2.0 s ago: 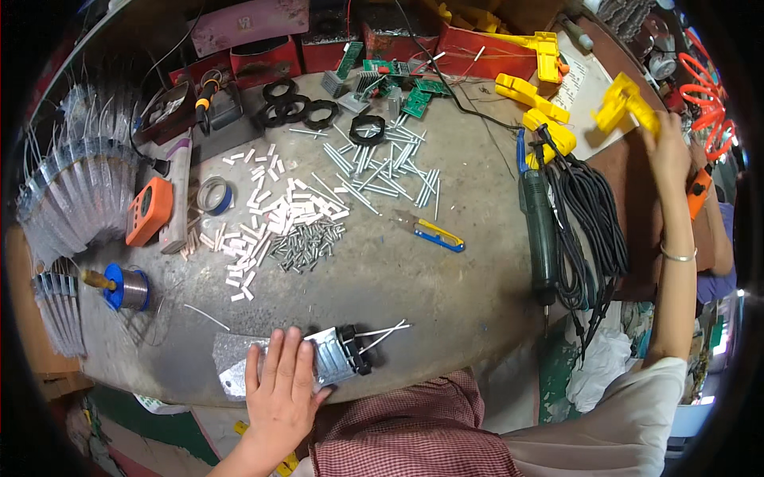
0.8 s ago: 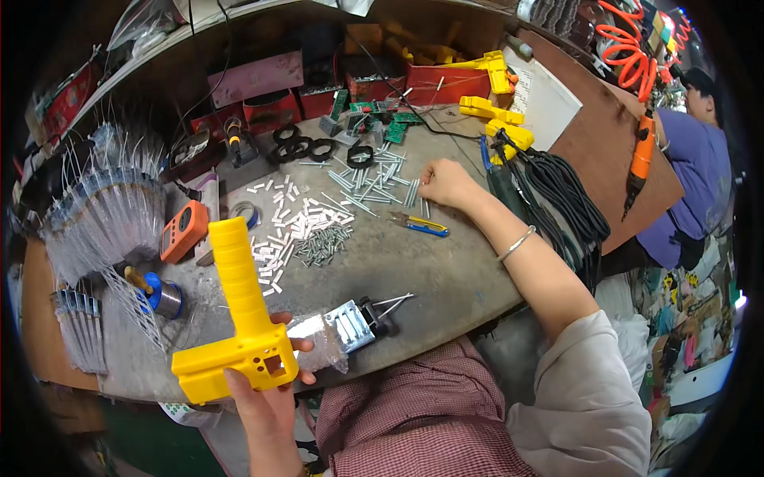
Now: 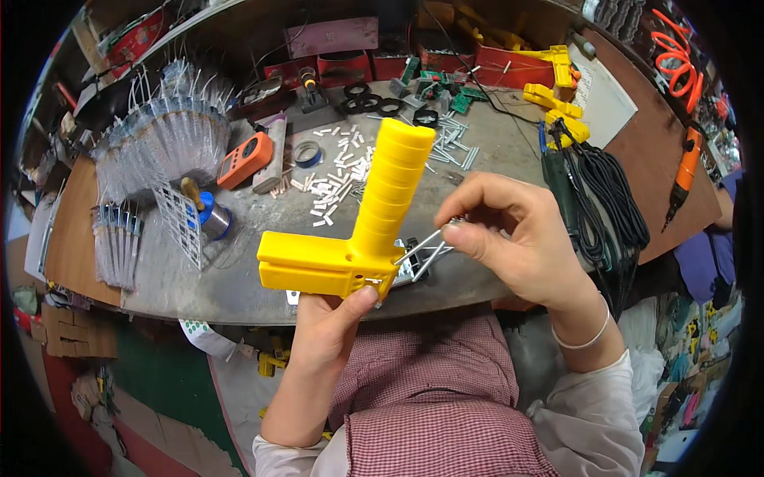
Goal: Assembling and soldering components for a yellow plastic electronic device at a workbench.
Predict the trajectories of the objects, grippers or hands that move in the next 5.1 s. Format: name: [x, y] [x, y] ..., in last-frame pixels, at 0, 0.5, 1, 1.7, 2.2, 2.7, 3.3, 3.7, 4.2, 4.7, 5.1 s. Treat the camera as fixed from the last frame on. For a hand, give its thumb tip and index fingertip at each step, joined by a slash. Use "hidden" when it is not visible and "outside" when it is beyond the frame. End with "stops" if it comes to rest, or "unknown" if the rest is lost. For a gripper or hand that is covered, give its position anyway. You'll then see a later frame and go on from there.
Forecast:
yellow plastic handle housing: [364, 238] [372, 250] [372, 225] [447, 241] [437, 237] [441, 249] [436, 253] [430, 250] [425, 252] stops
metal heating plate in bubble wrap: [400, 270] [400, 270] [400, 270] [351, 277] [351, 262] [340, 270] [340, 273] [340, 271] [332, 286] [329, 290] [329, 291]
dark green electric screwdriver: [561, 191] [561, 191] [561, 191] [561, 191] [561, 191] [557, 191] [531, 192] [525, 194] [522, 214] [526, 199] [521, 197]
left hand: [374, 294]/[364, 251] [385, 292]/[357, 250] [387, 275]/[365, 230] [413, 294]/[404, 241] [429, 297]/[446, 220] [417, 298]/[438, 221] [418, 299]/[431, 217] [418, 298]/[433, 220] [408, 302]/[383, 251] [409, 310]/[389, 262] [412, 314]/[387, 265]
right hand: [450, 233]/[445, 219] [465, 230]/[467, 196] [492, 211]/[457, 170] [499, 251]/[470, 223] [478, 261]/[462, 236] [552, 220]/[566, 175] [560, 161]/[539, 156] [558, 168]/[537, 162] [552, 186]/[534, 181] [554, 164]/[534, 161] [548, 158]/[530, 159]

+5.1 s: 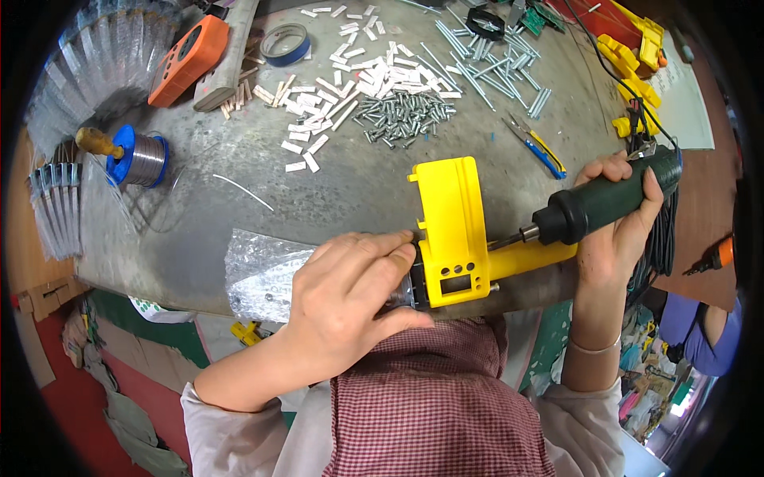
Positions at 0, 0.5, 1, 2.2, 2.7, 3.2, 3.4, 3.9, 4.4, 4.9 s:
yellow plastic handle housing: [461, 244] [457, 242] [465, 246] [461, 241] [448, 245] [419, 253] [416, 254] [424, 264] [414, 268] [457, 243]
dark green electric screwdriver: [600, 199] [593, 195] [624, 249] [603, 265] [640, 248] [621, 223] [614, 223] [593, 225] [590, 226] [597, 208]
left hand: [428, 329]/[405, 259] [425, 329]/[402, 256] [423, 323]/[399, 240] [421, 308]/[407, 238] [410, 314]/[389, 242] [398, 322]/[368, 251] [396, 324]/[368, 253] [403, 336]/[378, 259] [399, 336]/[368, 267] [423, 322]/[393, 229]
right hand: [650, 174]/[624, 154] [642, 162]/[618, 155] [672, 233]/[654, 197] [656, 258]/[641, 230] [701, 232]/[676, 183] [675, 211]/[645, 180] [672, 213]/[642, 184] [663, 208]/[638, 192] [661, 204]/[638, 189] [659, 174]/[632, 157]

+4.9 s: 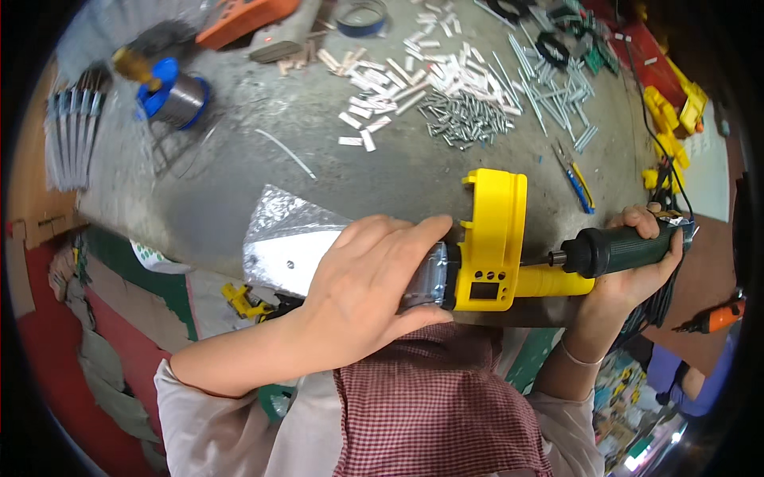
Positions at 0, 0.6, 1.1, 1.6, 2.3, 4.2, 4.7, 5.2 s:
yellow plastic handle housing: [497, 253] [504, 259] [512, 253] [467, 260] [478, 256] [481, 231] [467, 247] [463, 256]
metal heating plate in bubble wrap: [337, 256] [336, 255] [363, 243] [338, 254] [342, 257] [358, 222] [304, 236] [291, 247]
dark green electric screwdriver: [618, 248] [668, 210] [641, 198] stops
orange pneumatic screwdriver: [716, 318] [716, 318] [716, 318] [726, 310] [627, 265] hidden [712, 347] [712, 347]
left hand: [445, 322]/[440, 226] [407, 298]/[424, 227] [432, 307]/[438, 223] [407, 301]/[407, 232] [422, 316]/[418, 238] [397, 213]/[401, 184] [433, 273]/[428, 220] [420, 259]/[422, 205]
right hand: [677, 231]/[658, 209] [680, 172]/[669, 176] [682, 235]/[693, 229] unknown

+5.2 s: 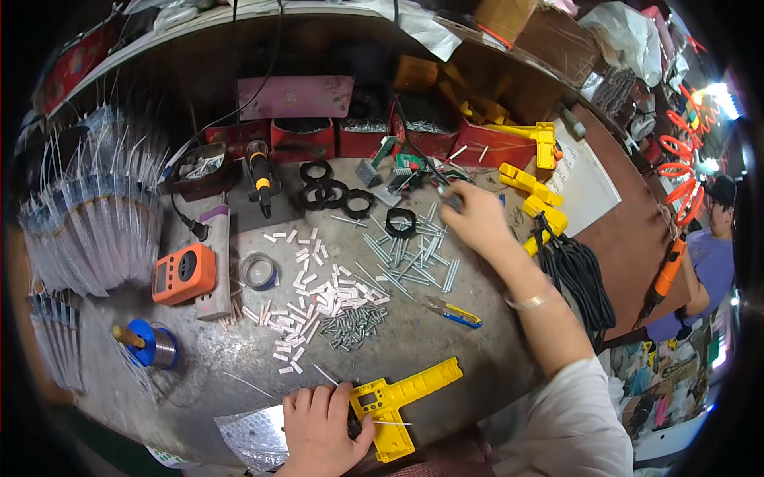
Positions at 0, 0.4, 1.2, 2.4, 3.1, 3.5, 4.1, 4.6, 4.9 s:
metal heating plate in bubble wrap: [277, 434] [284, 428] [306, 436] stops
green circuit board with heatsink and wires: [451, 193] [504, 317] [503, 321] [493, 419] [481, 430] [471, 423] [450, 406] [437, 396] [436, 406]
small white insulating sleeve: hidden hidden [293, 347] [382, 405] [396, 411] [403, 420] [407, 402] [333, 390] [353, 420]
left hand: [365, 416]/[348, 385] [359, 420]/[351, 388] [285, 348]/[283, 340] [378, 409]/[385, 395] [373, 408]/[383, 397] [402, 426]/[396, 409] [408, 406]/[400, 395] [332, 392]/[325, 382] [348, 421]/[348, 405]
right hand: [446, 212]/[454, 198] [513, 347]/[520, 328] [468, 294]/[471, 291] [467, 424]/[450, 416] [452, 435]/[438, 422] [448, 430]/[432, 420] [433, 414]/[429, 403] [451, 411]/[454, 391] [435, 423]/[449, 404]

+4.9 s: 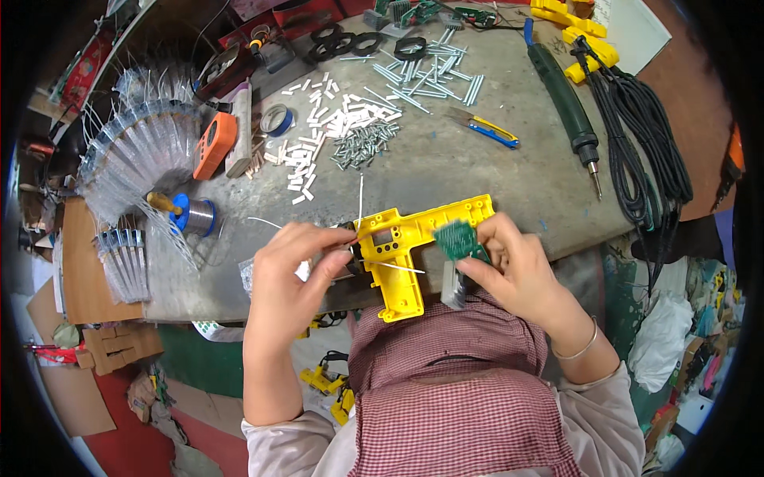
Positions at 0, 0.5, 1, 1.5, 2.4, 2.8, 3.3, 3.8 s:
green circuit board with heatsink and wires: [460, 244] [473, 267] [474, 234] [461, 227] [367, 267] [358, 251] [351, 252] [349, 256]
left hand: [343, 250]/[342, 228] [407, 269]/[409, 271] [389, 245]/[398, 226] [384, 238]/[387, 218] [332, 261]/[341, 244] [325, 258]/[347, 240] [317, 255]/[341, 241] [315, 259]/[341, 239]
right hand: [461, 270]/[478, 245] [482, 273]/[496, 252] [483, 245]/[479, 232] [477, 244]/[479, 228] [454, 289]/[448, 242] [454, 282]/[445, 226] [449, 292]/[435, 230] [449, 290]/[436, 231]

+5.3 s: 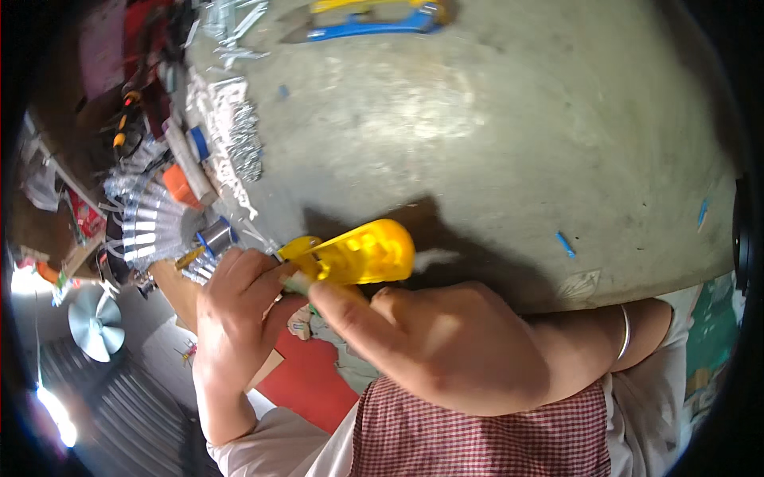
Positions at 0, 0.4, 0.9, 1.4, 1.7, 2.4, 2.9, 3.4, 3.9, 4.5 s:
green circuit board with heatsink and wires: [298, 284] [349, 286] [351, 273] [348, 262] [339, 271] [329, 266] stops
black and orange soldering iron: [122, 129] [122, 129] [122, 129] [122, 129] [122, 129] [122, 129] [122, 129] [61, 176] [116, 373] [218, 312]
short white wire piece: hidden hidden [254, 232] [254, 232] [254, 232] [254, 232] [279, 231] [245, 224] stops
left hand: [289, 297]/[288, 275] [310, 289]/[294, 272] [327, 291]/[311, 290] [336, 290]/[316, 288] [334, 293]/[314, 291] [277, 282]/[261, 282] [282, 236]/[269, 237] [242, 229]/[230, 227] [265, 297]/[258, 300] [306, 289]/[289, 292]
right hand: [380, 337]/[327, 287] [392, 308]/[337, 271] [372, 303]/[350, 262] [369, 292]/[345, 268] [367, 291]/[360, 292] [261, 194]/[266, 172] [164, 75]/[144, 69] [68, 134]/[62, 125] unknown

